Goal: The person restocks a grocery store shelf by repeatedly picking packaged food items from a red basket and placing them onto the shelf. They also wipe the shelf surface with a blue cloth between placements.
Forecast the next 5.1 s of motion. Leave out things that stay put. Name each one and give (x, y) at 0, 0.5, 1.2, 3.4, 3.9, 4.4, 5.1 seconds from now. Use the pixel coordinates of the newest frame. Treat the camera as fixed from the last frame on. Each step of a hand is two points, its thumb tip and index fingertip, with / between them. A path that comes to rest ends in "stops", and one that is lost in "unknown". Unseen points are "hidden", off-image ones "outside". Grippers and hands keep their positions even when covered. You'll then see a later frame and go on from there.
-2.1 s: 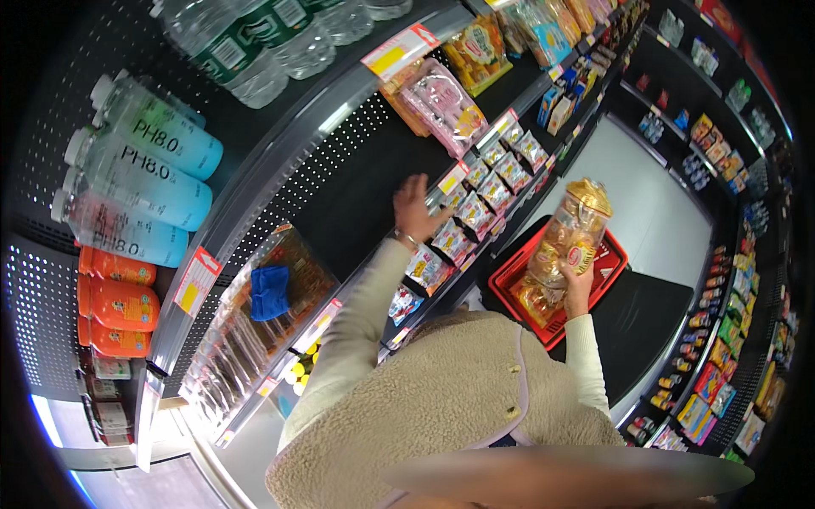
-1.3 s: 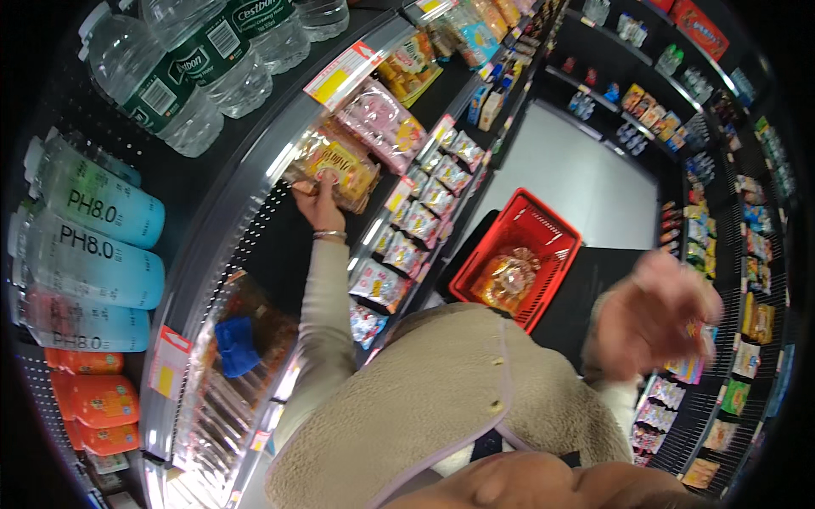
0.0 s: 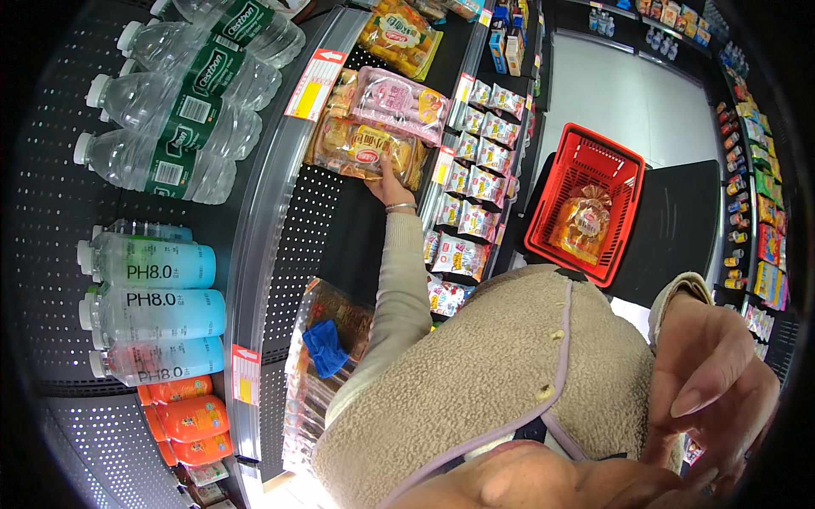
left hand: (384, 155)/(366, 156) (386, 162)/(365, 161) (382, 162)/(366, 160) (389, 184)/(372, 185) (384, 186)/(373, 187) (375, 216)/(351, 216) (417, 260)/(369, 247)
right hand: (655, 448)/(683, 491) (642, 463)/outside (640, 472)/outside unknown

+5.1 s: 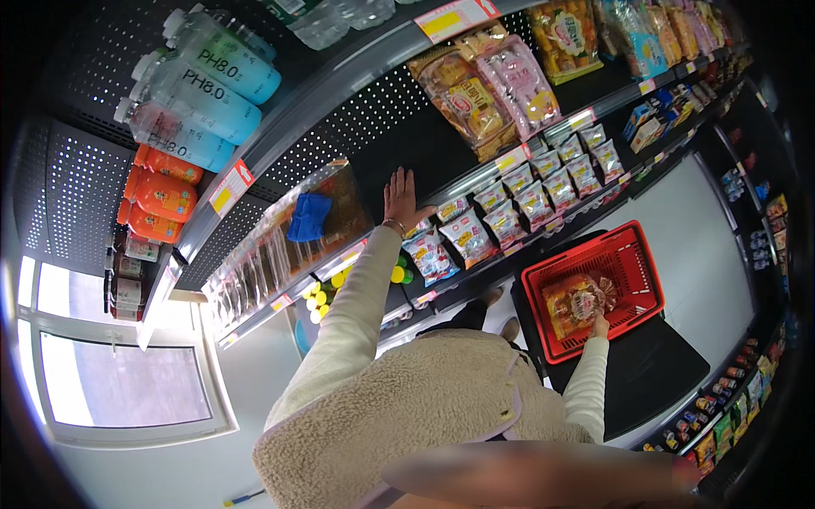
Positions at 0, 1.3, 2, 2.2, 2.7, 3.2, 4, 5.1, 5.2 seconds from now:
gold bag of bread rolls: (578, 302) (578, 299) (596, 285) (586, 269) (444, 207) (402, 143) (379, 127) stops
gold bag of bread rolls: hidden hidden (551, 298) (551, 298) (551, 298) (551, 298) (551, 298) (570, 301) (568, 304)
left hand: (434, 210)/(408, 170) (412, 217)/(393, 176) (434, 211)/(409, 171) (456, 219)/(432, 171) (442, 209)/(434, 190) (379, 135)/(370, 127) (386, 172)/(360, 166) (388, 219)/(362, 182) (388, 220)/(362, 181)
right hand: (596, 307)/(591, 311) (566, 311)/(561, 312) (599, 310)/(607, 302) (598, 295)/(608, 279) (511, 237)/(518, 210) (506, 265)/(509, 251) unknown

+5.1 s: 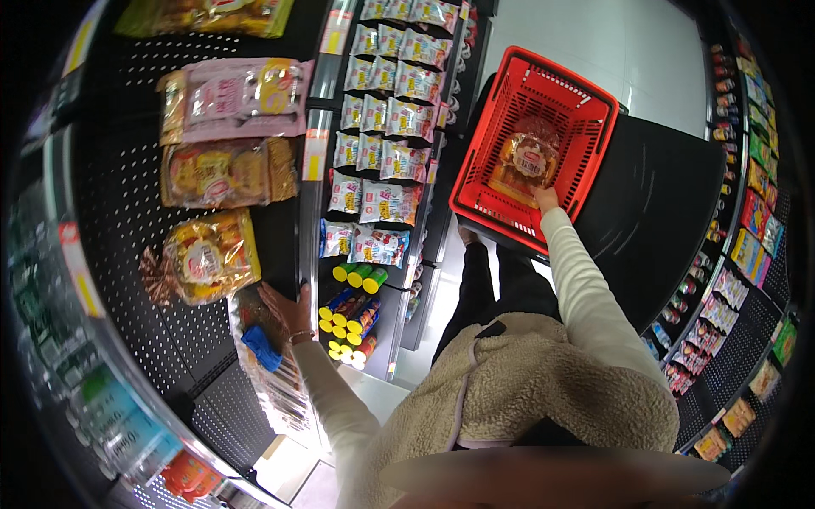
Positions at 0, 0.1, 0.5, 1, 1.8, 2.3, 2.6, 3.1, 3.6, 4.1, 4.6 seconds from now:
gold bag of bread rolls: (526, 160) (526, 163) (524, 165) (522, 159) (520, 157) (335, 290) (273, 313) (235, 272) (241, 260) (238, 286) (238, 286)
blue cloth: (261, 347) (261, 347) (261, 347) (261, 347) (261, 347) (261, 347) (261, 347) (261, 347) (261, 347) (257, 337) (265, 290)
black wheeled chair: (643, 210) (643, 210) (643, 210) (643, 210) (643, 210) (643, 210) (643, 210) (643, 210) (643, 210) (643, 210) (627, 230)
left hand: (306, 284)/(261, 283) (307, 288)/(259, 284) (306, 298)/(258, 290) (305, 296)/(258, 288) (316, 265)/(267, 271) (361, 291)/(343, 263) (307, 298)/(291, 280) (260, 260)/(251, 251) (283, 253)/(272, 252) (275, 330)/(254, 337) (261, 292)/(254, 286)
right hand: (530, 186)/(541, 191) (530, 187)/(545, 190) (526, 182)/(547, 188) (526, 178)/(536, 177) (544, 174)/(544, 154) (405, 256)/(383, 210) (391, 254)/(375, 208) (437, 263)/(430, 232) (445, 258)/(439, 235) (456, 253)/(449, 238) (444, 261)/(441, 247)

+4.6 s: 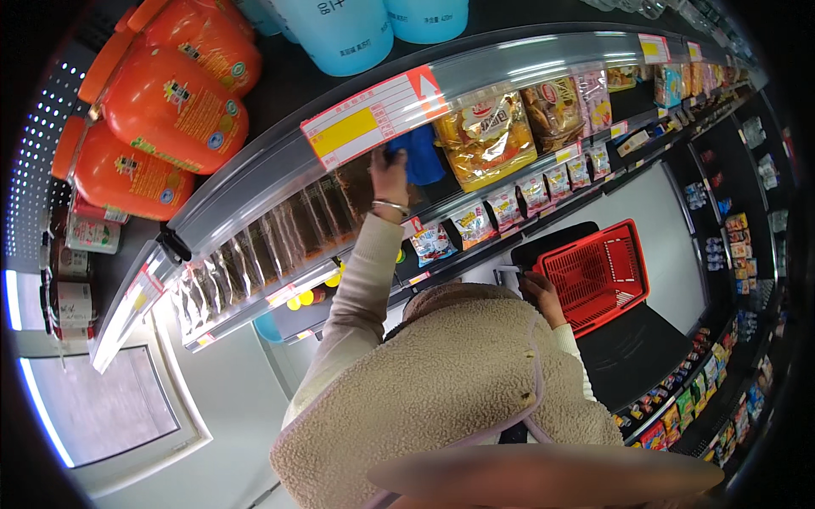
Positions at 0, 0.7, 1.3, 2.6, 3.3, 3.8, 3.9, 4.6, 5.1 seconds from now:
blue cloth: (419, 155) (427, 157) (437, 167) stops
red shopping basket: (593, 276) (593, 276) (593, 276) (593, 276) (574, 291) (542, 303) (534, 308) (516, 320) (516, 320)
black wheeled chair: (624, 352) (620, 351) (620, 351) (617, 352) (614, 359) (569, 390) (553, 395) (527, 459) (527, 459)
left hand: (404, 152)/(389, 142) (451, 192)/(443, 159) (442, 201)/(427, 159) (387, 212)/(379, 179) (391, 215)/(382, 183) (398, 210)/(388, 180) (401, 210)/(389, 180) (399, 208)/(388, 178) (405, 213)/(389, 181)
right hand: (529, 282)/(526, 273) (519, 297)/(521, 291) (510, 306)/(512, 300) (508, 348)/(520, 344) (540, 330)/(547, 321) (481, 359)/(502, 346) (468, 362)/(492, 350) (542, 375)/(575, 380) (462, 361)/(472, 345)

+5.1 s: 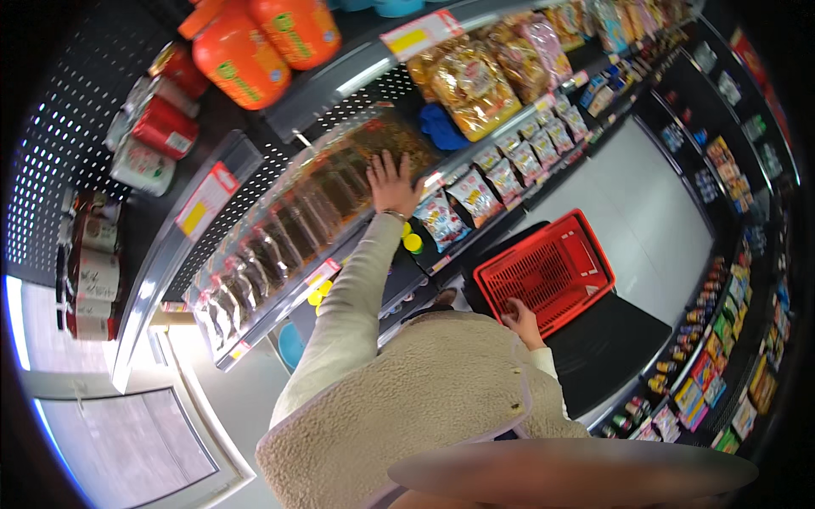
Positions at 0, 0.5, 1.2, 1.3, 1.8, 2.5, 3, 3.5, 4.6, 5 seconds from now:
clear packet of brown jerky: (397, 143) (397, 143) (397, 143) (397, 143) (381, 151) (488, 205) (540, 296) (509, 285) stops
clear packet of brown jerky: hidden hidden hidden hidden hidden (376, 163) (376, 163) (376, 163) (370, 158) (415, 151)
left hand: (422, 179)/(403, 153) (418, 162)/(374, 143) (397, 172)/(366, 157) (397, 172)/(365, 159) (383, 174)/(361, 162) (448, 238)/(448, 217) (440, 267)/(445, 255) (331, 192)/(343, 177) (373, 172)/(369, 159) (403, 203)/(406, 183)
right hand: (505, 316)/(510, 299) (508, 299)/(511, 287) (439, 185)/(444, 162) (423, 166)/(431, 141) (407, 175)/(412, 145) (506, 232)/(501, 220) (544, 307)/(543, 302) (585, 256)/(594, 255) (398, 184)/(403, 152) (456, 187)/(455, 170)

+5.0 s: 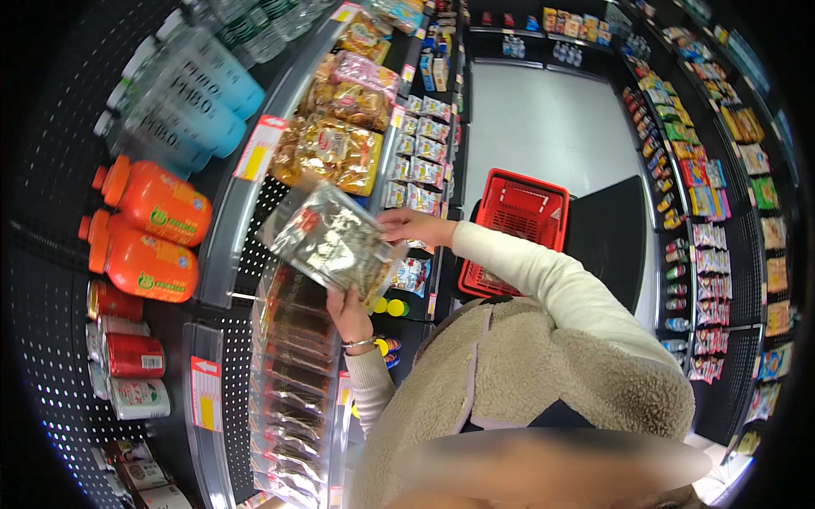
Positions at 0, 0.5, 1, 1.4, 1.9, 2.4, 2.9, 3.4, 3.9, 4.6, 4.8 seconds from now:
clear packet of brown jerky: (334, 239) (537, 256) (503, 262) (503, 262) (503, 262) (503, 262) (503, 262) (503, 262) (503, 262) hidden hidden
clear packet of brown jerky: hidden (309, 281) (309, 281) (309, 281) (309, 281) (320, 284) (321, 298) (376, 260) (533, 248) (498, 267) (498, 267)
left hand: (357, 286)/(347, 269) (435, 310)/(431, 296) (424, 347)/(416, 337) (333, 351)/(329, 341) (300, 317)/(300, 311) (304, 323)/(302, 312) (313, 307)/(308, 297) (380, 295)/(371, 277) (406, 329)/(405, 320) (304, 372)/(305, 355) (301, 360)/(303, 344)
right hand: (385, 239)/(374, 227) (541, 258)/(537, 249) (529, 266)/(532, 259) (503, 257)/(498, 255) (552, 88)/(550, 81) (336, 258)/(327, 232) (339, 288)/(323, 264) (417, 247)/(405, 239) (542, 253)/(538, 247) (561, 153)/(563, 149) (494, 126)/(494, 108)

